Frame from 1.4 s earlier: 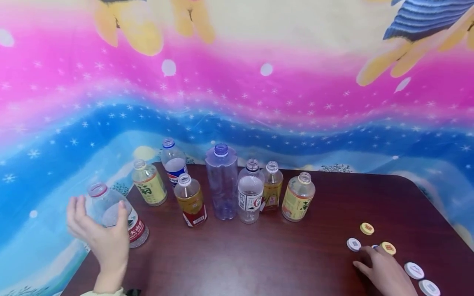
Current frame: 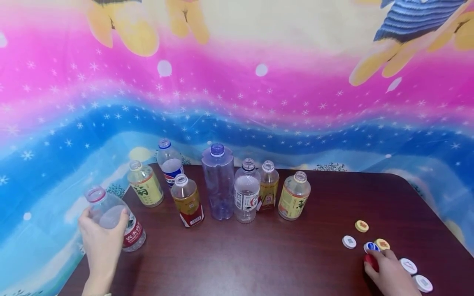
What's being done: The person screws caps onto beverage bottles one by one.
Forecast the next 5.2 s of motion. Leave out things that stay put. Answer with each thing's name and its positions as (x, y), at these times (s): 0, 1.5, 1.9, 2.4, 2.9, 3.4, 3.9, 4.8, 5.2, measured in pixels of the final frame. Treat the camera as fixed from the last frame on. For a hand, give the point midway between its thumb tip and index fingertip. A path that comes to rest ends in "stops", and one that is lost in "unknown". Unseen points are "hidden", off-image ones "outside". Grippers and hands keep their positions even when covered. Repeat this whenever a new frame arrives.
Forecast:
clear water bottle with red and white label: (118, 220) (232, 227) (251, 225) stops
red bottle cap: (370, 261) (313, 198) (290, 185) (264, 190) (255, 193) stops
left hand: (107, 209) (233, 215) (254, 214) (259, 212) stops
right hand: (371, 259) (314, 198) (288, 185) (263, 189) (254, 192) (253, 194) (258, 194) (256, 193) (252, 193)

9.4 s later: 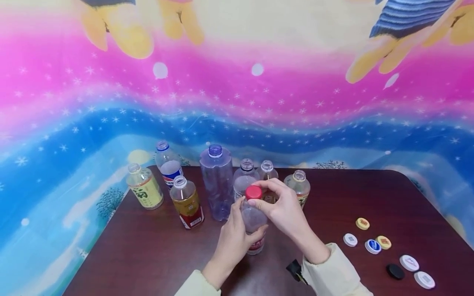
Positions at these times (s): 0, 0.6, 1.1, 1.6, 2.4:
clear water bottle with red and white label: (254, 224) (254, 224) (254, 224) (254, 225) (223, 234)
red bottle cap: (253, 192) (254, 192) (255, 192) (255, 192) (216, 200)
left hand: (257, 213) (258, 213) (258, 212) (259, 212) (222, 221)
right hand: (253, 194) (253, 194) (253, 194) (255, 194) (335, 203)

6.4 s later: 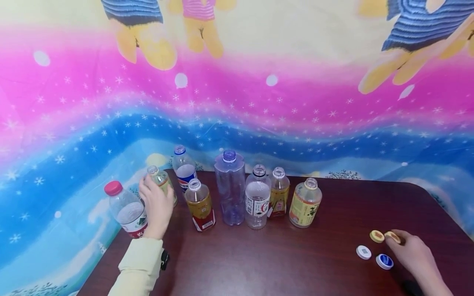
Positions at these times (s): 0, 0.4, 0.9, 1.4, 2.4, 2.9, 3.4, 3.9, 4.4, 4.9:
tea bottle with pale yellow label: (162, 187) (162, 187) (166, 188) (167, 198) (181, 238) (233, 234) (265, 231) stops
yellow bottle cap: (393, 238) (389, 235) (386, 235) (377, 229) (339, 213) (313, 205) (281, 204) (267, 208) stops
left hand: (159, 180) (153, 181) (161, 182) (164, 189) (179, 227) (234, 222) (269, 221) (270, 225) stops
right hand: (394, 236) (391, 234) (387, 232) (379, 224) (340, 211) (314, 204) (282, 205) (267, 209) stops

